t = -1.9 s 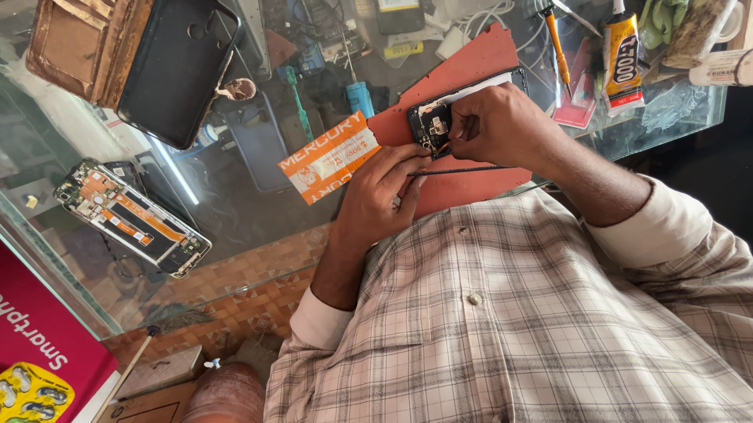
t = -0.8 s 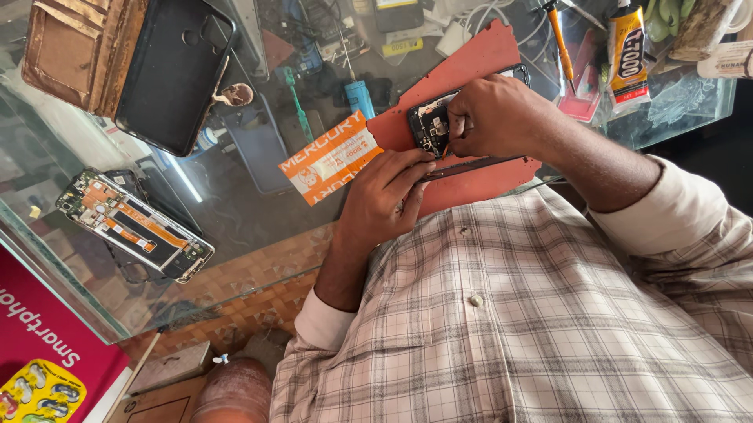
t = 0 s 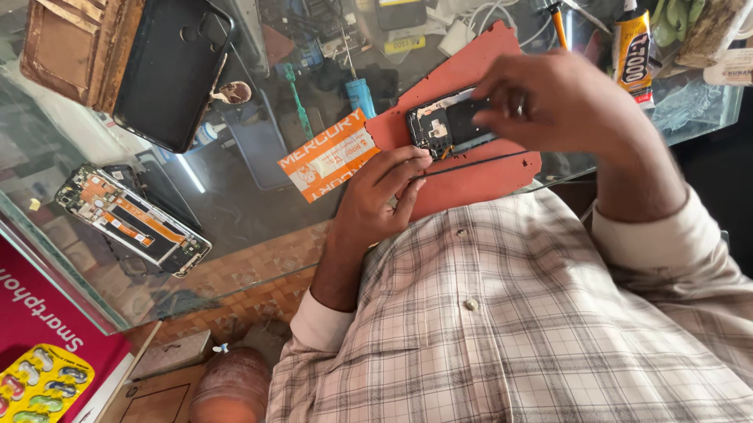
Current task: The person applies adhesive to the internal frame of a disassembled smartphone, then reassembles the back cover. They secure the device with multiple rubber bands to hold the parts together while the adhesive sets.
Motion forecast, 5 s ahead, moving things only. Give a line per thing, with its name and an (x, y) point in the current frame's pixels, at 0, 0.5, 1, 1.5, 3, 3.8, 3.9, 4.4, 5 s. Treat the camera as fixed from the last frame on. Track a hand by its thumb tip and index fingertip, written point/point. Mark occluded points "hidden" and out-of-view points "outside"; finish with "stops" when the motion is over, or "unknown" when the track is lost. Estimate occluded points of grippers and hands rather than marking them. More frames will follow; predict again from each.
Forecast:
blue smartphone with black screen: (465, 118) (466, 115) (468, 135) (473, 136) (466, 140) (475, 155) (477, 157) (522, 233) (520, 262)
blue phone back cover: (473, 163) (463, 151) (469, 137) (473, 136) (466, 140) (475, 155) (477, 157) (522, 233) (520, 262)
left hand: (421, 180)/(425, 163) (423, 173)/(408, 135) (438, 191)/(382, 130) (429, 182)/(392, 128) (429, 186)/(429, 142) (434, 170)/(460, 149) (439, 171)/(458, 148) (499, 221)/(530, 191) (505, 245)/(543, 219)
right hand: (491, 124)/(493, 102) (480, 187)/(473, 147) (494, 165)/(471, 135) (497, 162)/(472, 140) (490, 171)/(465, 146) (514, 157)/(486, 151) (514, 154)/(490, 150) (553, 239)/(564, 227) (562, 277)/(592, 264)

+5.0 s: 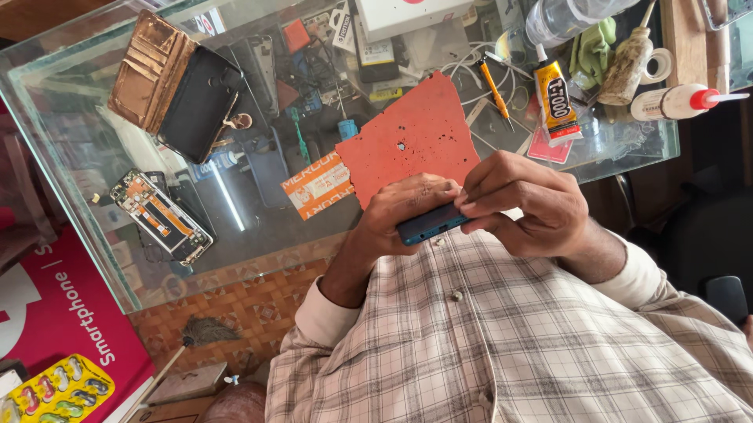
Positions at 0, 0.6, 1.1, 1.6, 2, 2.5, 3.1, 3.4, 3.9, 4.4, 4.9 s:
blue smartphone with black screen: (433, 221) (417, 188) (387, 150) (386, 140) (382, 141) (388, 140) (392, 138) (393, 137) (395, 139) (397, 138) (386, 134)
blue phone back cover: (433, 221) (418, 183) hidden hidden hidden hidden hidden hidden hidden hidden hidden
left hand: (438, 222)/(453, 188) (436, 203)/(440, 190) (391, 142)/(400, 131) (391, 135)/(403, 126) (389, 137)/(400, 125) (397, 137)/(408, 126) (401, 137)/(410, 123) (393, 137)/(408, 118) (361, 127)/(408, 112) (342, 120)/(403, 105) (338, 111)/(401, 99)
right hand: (456, 224)/(467, 204) (446, 186)/(457, 170) (552, 210)/(556, 195) (511, 99)/(516, 86) (517, 87)/(521, 72) (511, 96)/(512, 84) (515, 100)/(513, 90) (536, 168)/(534, 158) (503, 90)/(502, 69) (508, 89)/(506, 70) (546, 216)/(541, 203)

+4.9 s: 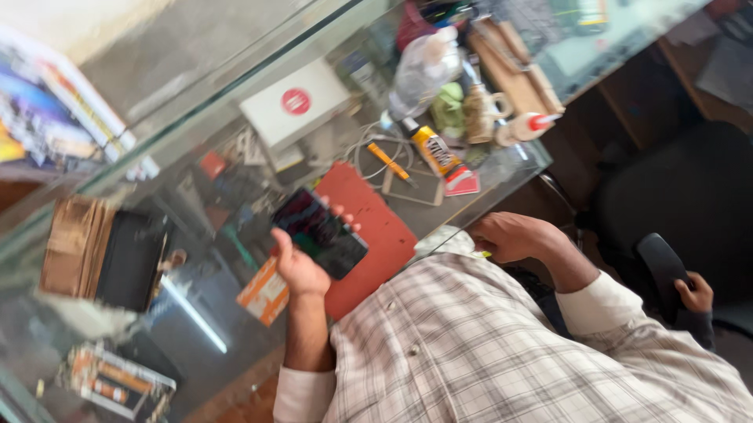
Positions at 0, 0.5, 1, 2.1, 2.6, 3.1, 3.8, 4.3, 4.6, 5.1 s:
blue smartphone with black screen: (320, 233) (317, 243) (311, 250) (357, 300) (376, 328) (378, 282) (389, 278) (302, 271) (314, 270) (284, 295)
yellow rubber band: hidden hidden (392, 190) (433, 274) (405, 290) (381, 294) (380, 282) (287, 247) (299, 248) (266, 281)
yellow rubber band: hidden hidden (386, 203) (380, 228) (380, 228) (380, 228) (380, 228) (380, 228) (383, 223) (358, 275)
yellow rubber band: hidden hidden (371, 185) (369, 202) stops
left hand: (270, 229)/(324, 199) (268, 231)/(322, 208) (247, 252)/(320, 214) (337, 330)/(368, 278) (377, 350)/(380, 293) (365, 308)/(369, 273) (376, 285)/(382, 308) (243, 270)/(305, 237) (274, 269)/(326, 231) (252, 313)/(303, 279)
right hand: (491, 253)/(483, 243) (385, 205)/(387, 197) (402, 181)/(398, 177) (427, 314)/(425, 268) (389, 317)/(387, 303) (402, 282)/(419, 258) (392, 295)/(379, 271) (404, 217)/(397, 212) (397, 230)/(400, 227) (483, 218)/(468, 240)

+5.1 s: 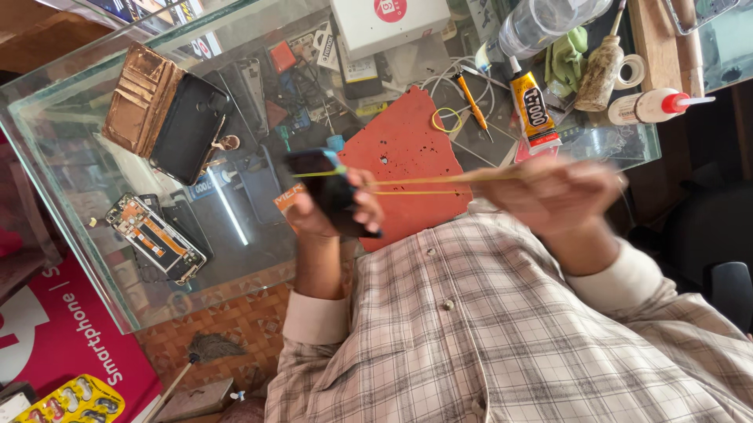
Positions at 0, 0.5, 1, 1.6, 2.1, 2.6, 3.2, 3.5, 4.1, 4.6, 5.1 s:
blue smartphone with black screen: (332, 193) (368, 192) (408, 239) (386, 196) (418, 215) (391, 203) (381, 192) (289, 183) (343, 196) (376, 175) (389, 166)
yellow rubber band: (318, 174) (332, 178) (369, 245) (399, 233) (413, 246) (376, 236) (391, 228) (317, 214) (356, 230) (386, 207) (398, 199)
yellow rubber band: (426, 184) (460, 181) (457, 203) (432, 174) (487, 175) (400, 188) (377, 172) (271, 166) (339, 178) (375, 148) (386, 135)
yellow rubber band: (445, 119) (445, 119) (445, 119) (445, 119) (445, 119) (445, 119) (434, 168) (434, 165) hidden hidden hidden
left hand: (297, 202)/(355, 183) (368, 201)/(371, 163) (400, 183)/(426, 169) (343, 181)/(414, 173) (375, 202)/(440, 197) (365, 182)/(408, 199) (336, 190)/(408, 174) (243, 188)/(312, 172) (299, 206)/(362, 143) (334, 166)/(400, 136) (343, 149)/(413, 134)
right hand: (579, 162)/(549, 184) (439, 227)/(437, 158) (454, 227)/(448, 214) (488, 192)/(491, 180) (456, 225)/(463, 167) (480, 137)/(468, 129) (452, 158)/(452, 162) (589, 159)/(572, 174) (540, 198)/(518, 195) (522, 164)/(528, 127) (503, 57)/(512, 34)

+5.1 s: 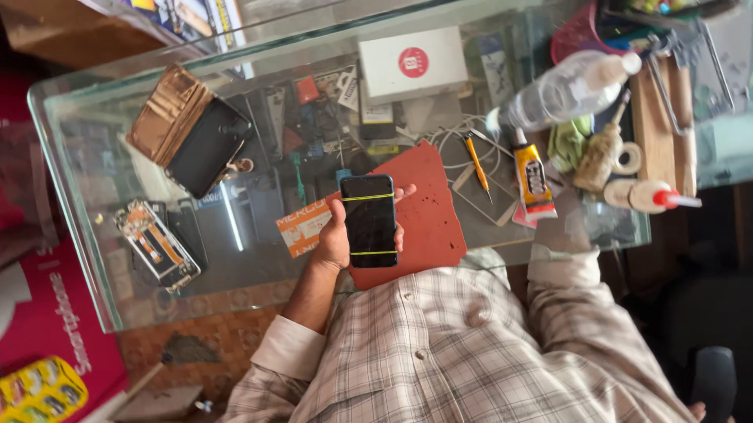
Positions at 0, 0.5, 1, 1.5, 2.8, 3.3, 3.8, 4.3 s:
blue smartphone with black screen: (369, 221) (366, 217) (365, 215) (366, 214) (366, 218) (373, 217) (390, 227) (342, 213)
yellow rubber band: (373, 253) (372, 248) (370, 247) (371, 246) (374, 251) (384, 250) (395, 261) (350, 248)
yellow rubber band: (367, 197) (362, 193) (361, 191) (364, 191) (363, 195) (368, 192) (391, 204) (336, 190)
yellow rubber band: hidden hidden hidden hidden (508, 190) (509, 188) (488, 199) (456, 229)
left hand: (328, 201)/(398, 192) (311, 190)/(390, 188) (310, 188)/(388, 185) (314, 187)/(391, 186) (311, 198)/(391, 188) (321, 198)/(399, 194) (347, 212)/(421, 201) (284, 201)/(363, 195)
right hand: (501, 123)/(512, 103) (499, 122)/(510, 109) (518, 115)/(523, 106) (537, 133)/(535, 124) (507, 180)/(504, 160) (505, 205)/(506, 193) (495, 204)/(495, 209) (603, 254)/(571, 255)

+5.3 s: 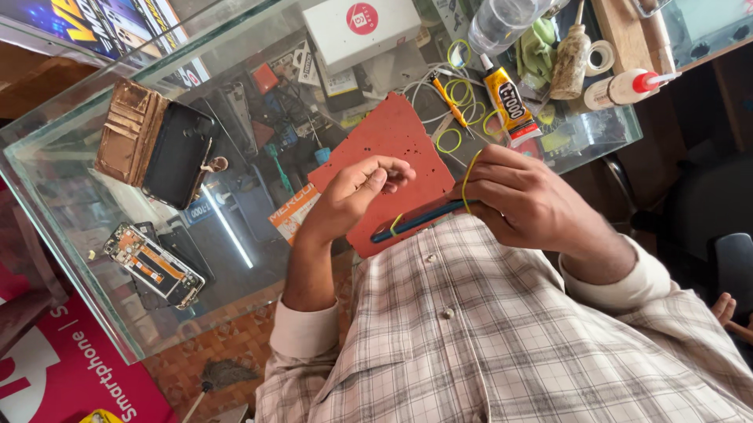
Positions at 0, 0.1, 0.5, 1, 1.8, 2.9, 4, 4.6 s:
blue smartphone with black screen: (420, 220) (431, 210) (442, 210) (368, 158) (441, 217) (385, 160) (351, 188) (429, 198)
yellow rubber band: hidden hidden hidden (352, 124) (469, 206) (393, 126) (341, 169) (426, 198)
yellow rubber band: (395, 223) (394, 222) (391, 215) (387, 207) hidden (373, 206) (367, 222) (429, 231)
yellow rubber band: (468, 180) (466, 180) (441, 190) (466, 164) (432, 221) (381, 171) (357, 199) (437, 217)
yellow rubber band: (448, 140) (448, 140) (448, 140) (448, 140) (448, 140) (448, 140) (437, 187) (466, 189)
left hand: (392, 170)/(414, 167) (412, 203)/(422, 188) (461, 212)/(448, 202) (323, 164)/(395, 149) (419, 237)/(429, 232) (335, 146)/(393, 149) (281, 199)/(376, 176) (430, 206)/(424, 184)
right hand: (469, 209)/(462, 197) (464, 208)/(465, 196) (453, 221)/(451, 189) (701, 172)/(686, 144) (454, 232)/(439, 206) (504, 145)/(497, 144) (528, 186)/(514, 213) (450, 263)/(454, 155)

